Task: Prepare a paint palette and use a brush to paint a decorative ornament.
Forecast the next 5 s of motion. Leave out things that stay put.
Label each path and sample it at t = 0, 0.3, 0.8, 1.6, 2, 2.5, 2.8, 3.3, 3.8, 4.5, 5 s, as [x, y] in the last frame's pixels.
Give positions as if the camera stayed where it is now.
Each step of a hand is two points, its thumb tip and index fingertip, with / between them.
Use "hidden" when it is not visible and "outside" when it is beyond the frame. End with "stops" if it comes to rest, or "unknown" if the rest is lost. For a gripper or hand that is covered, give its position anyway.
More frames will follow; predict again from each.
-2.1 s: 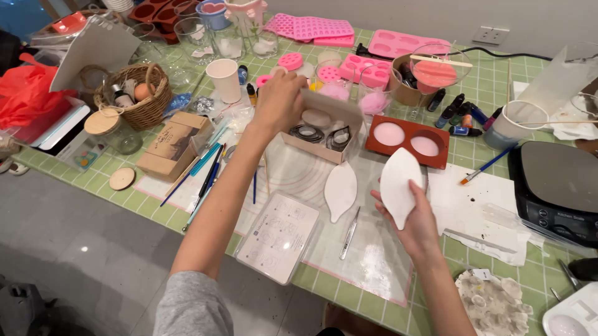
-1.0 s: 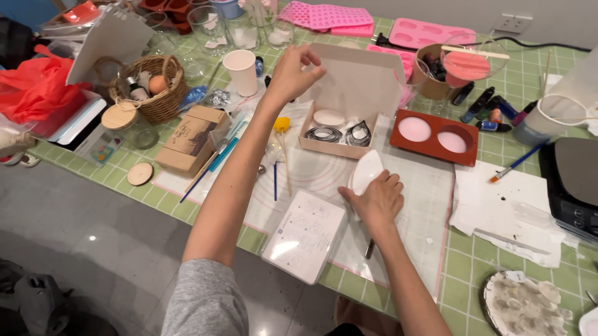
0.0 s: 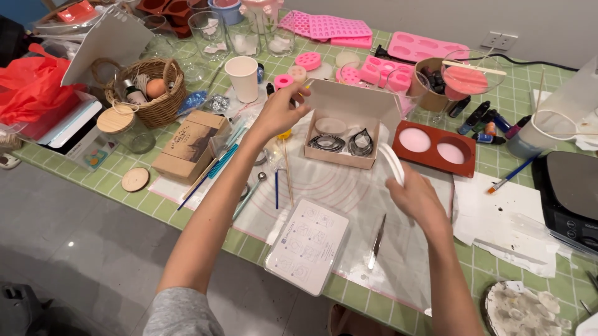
white leaf-shaped silicone mold: [393, 162] [354, 114] [345, 118] [359, 103] [364, 103] [363, 107] [360, 111] [347, 112] [343, 125] [344, 134] hidden
white leaf-shaped silicone mold: [389, 166] [350, 119] [342, 124] [357, 107] [363, 107] [362, 110] [359, 115] [346, 117] hidden hidden hidden
floral cardboard mold-set box: [344, 131] [344, 137] [345, 135] [346, 129] [352, 125] [352, 126] [353, 126] [353, 119] [353, 119] [345, 130] [341, 131]
small metal cutter ring: hidden hidden [260, 155] [248, 138] hidden hidden hidden hidden hidden hidden hidden
left hand: [309, 108]/[307, 94] [253, 159]/[256, 155] [255, 184]/[251, 170] [251, 148]/[242, 132] [332, 143]/[335, 121] [335, 141]/[332, 124] [330, 141]/[333, 127] [332, 145]/[337, 134] [328, 143]/[336, 134] [318, 134]/[325, 129] [303, 163]/[314, 149]
right hand: [387, 182]/[389, 167] [354, 135]/[362, 88] [351, 135]/[357, 83] [359, 117]/[367, 81] [364, 118]/[374, 82] [367, 123]/[373, 84] [365, 127]/[368, 96] [357, 130]/[360, 111] [347, 139]/[354, 116] [354, 148]/[356, 125] [378, 169]/[374, 155]

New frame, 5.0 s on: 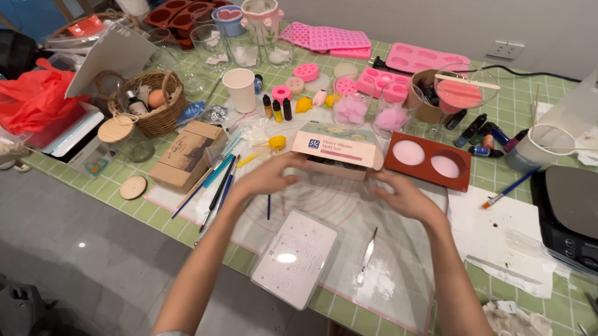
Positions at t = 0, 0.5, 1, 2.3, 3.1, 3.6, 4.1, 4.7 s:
floral cardboard mold-set box: [336, 149] [336, 150] [342, 153] [169, 157] [186, 152] stops
clear plastic case with white label: [295, 258] [295, 258] [295, 258] [291, 261] [238, 217] stops
left hand: [298, 180]/[309, 167] [317, 139]/[305, 145] [317, 141]/[311, 140] [153, 170]/[133, 183] [155, 192]/[127, 194] [400, 266]/[404, 263] [423, 273]/[423, 267] [559, 314]/[565, 316]
right hand: [375, 186]/[370, 172] [373, 151]/[364, 168] [376, 154]/[367, 168] [321, 266]/[320, 274] [271, 239]/[267, 242] [464, 285]/[457, 278] outside outside/[592, 322]

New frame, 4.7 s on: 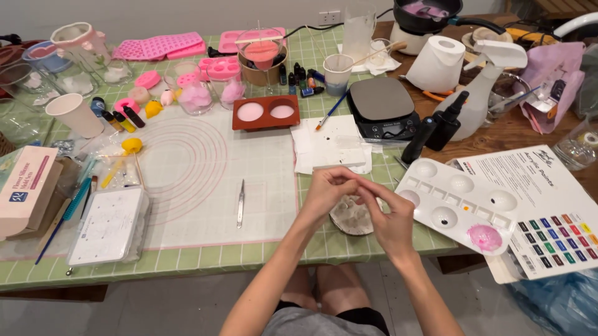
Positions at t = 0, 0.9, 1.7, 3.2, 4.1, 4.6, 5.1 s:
left hand: [355, 184]/[359, 183] [347, 219]/[352, 211] [408, 224]/[382, 213] [369, 251]/[344, 182] [322, 179]/[328, 163] [333, 229]/[341, 173] [360, 253]/[332, 181]
right hand: [360, 192]/[359, 176] [421, 240]/[426, 238] [464, 246]/[469, 242] [406, 224]/[407, 201] [389, 232]/[391, 207] [390, 231]/[392, 205] [394, 232]/[396, 207]

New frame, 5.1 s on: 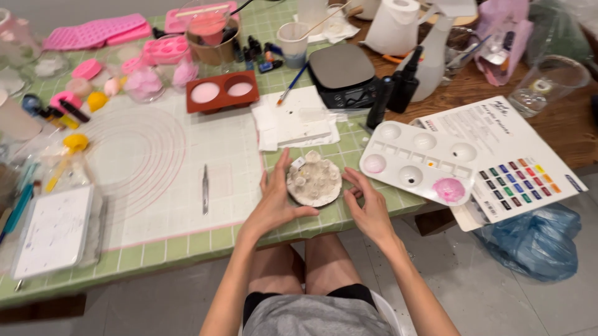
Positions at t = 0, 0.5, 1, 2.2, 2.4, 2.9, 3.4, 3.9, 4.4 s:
white toilet paper roll: [393, 26] [393, 26] [393, 26] [395, 15] [396, 21] outside outside [357, 127] [420, 108]
left hand: [318, 219]/[284, 150] [389, 197]/[402, 137] [356, 192]/[365, 159] [321, 69]/[322, 55] [312, 71]/[315, 59] [313, 87]/[316, 78] [300, 44]/[286, 27] [318, 106]/[326, 91] [313, 143]/[314, 123]
right hand: [350, 193]/[350, 169] [509, 193]/[511, 184] [443, 214]/[438, 208] [367, 37]/[374, 13] [383, 33]/[402, 0] [385, 17]/outside outside [365, 131]/[364, 114] [421, 107]/[433, 93]

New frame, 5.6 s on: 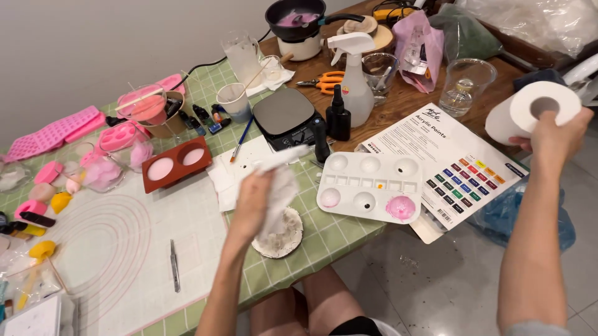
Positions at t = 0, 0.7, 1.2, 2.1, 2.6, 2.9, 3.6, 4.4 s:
white toilet paper roll: [533, 113] [499, 107] stops
piece of white tissue: [278, 187] [322, 141] [213, 224] [341, 199] [361, 188] [385, 203] [354, 193] [376, 209]
white plastic paint palette: [369, 186] [369, 186] [369, 186] [369, 178] [415, 181] [434, 183] [442, 179] [443, 189]
left hand: [268, 171]/[282, 170] [317, 153]/[321, 143] [205, 216]/[191, 206] [344, 203]/[340, 191] [354, 191]/[359, 183] [384, 213]/[386, 196] [362, 194]/[363, 188] [375, 198]/[382, 191]
right hand: [550, 110]/[571, 99] [444, 126]/[452, 113] [342, 230]/[340, 221] [376, 204]/[363, 199] [419, 213]/[401, 207] [431, 216]/[413, 210] [447, 214]/[424, 210] [440, 223]/[418, 222]

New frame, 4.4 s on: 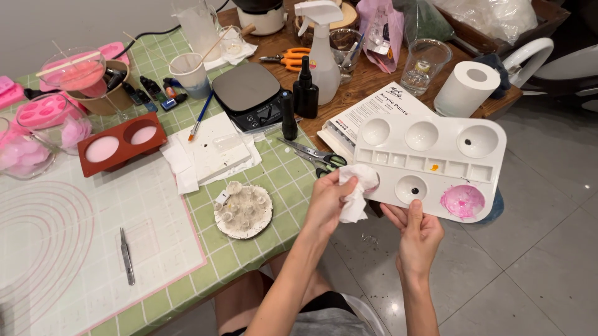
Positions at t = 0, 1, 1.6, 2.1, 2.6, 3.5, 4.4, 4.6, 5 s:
piece of white tissue: [357, 189] [402, 195] [363, 157] [371, 175] [374, 172] [363, 131] [364, 122] [414, 151] [410, 165]
white plastic paint palette: [428, 166] [403, 163] [421, 165] [422, 174] [406, 162] [392, 177] [398, 171] stops
left hand: [356, 179]/[362, 171] [396, 206]/[405, 194] [363, 167]/[365, 158] [353, 189]/[373, 176] [370, 181]/[383, 169] [361, 130]/[368, 124] [367, 121]/[375, 116] [404, 159]/[409, 152] [399, 171]/[403, 166]
right hand: [419, 200]/[398, 200] [411, 206]/[394, 211] [440, 201]/[425, 194] [458, 196]/[442, 195] [440, 188]/[425, 179] [427, 197]/[415, 191] [432, 193]/[418, 185] stops

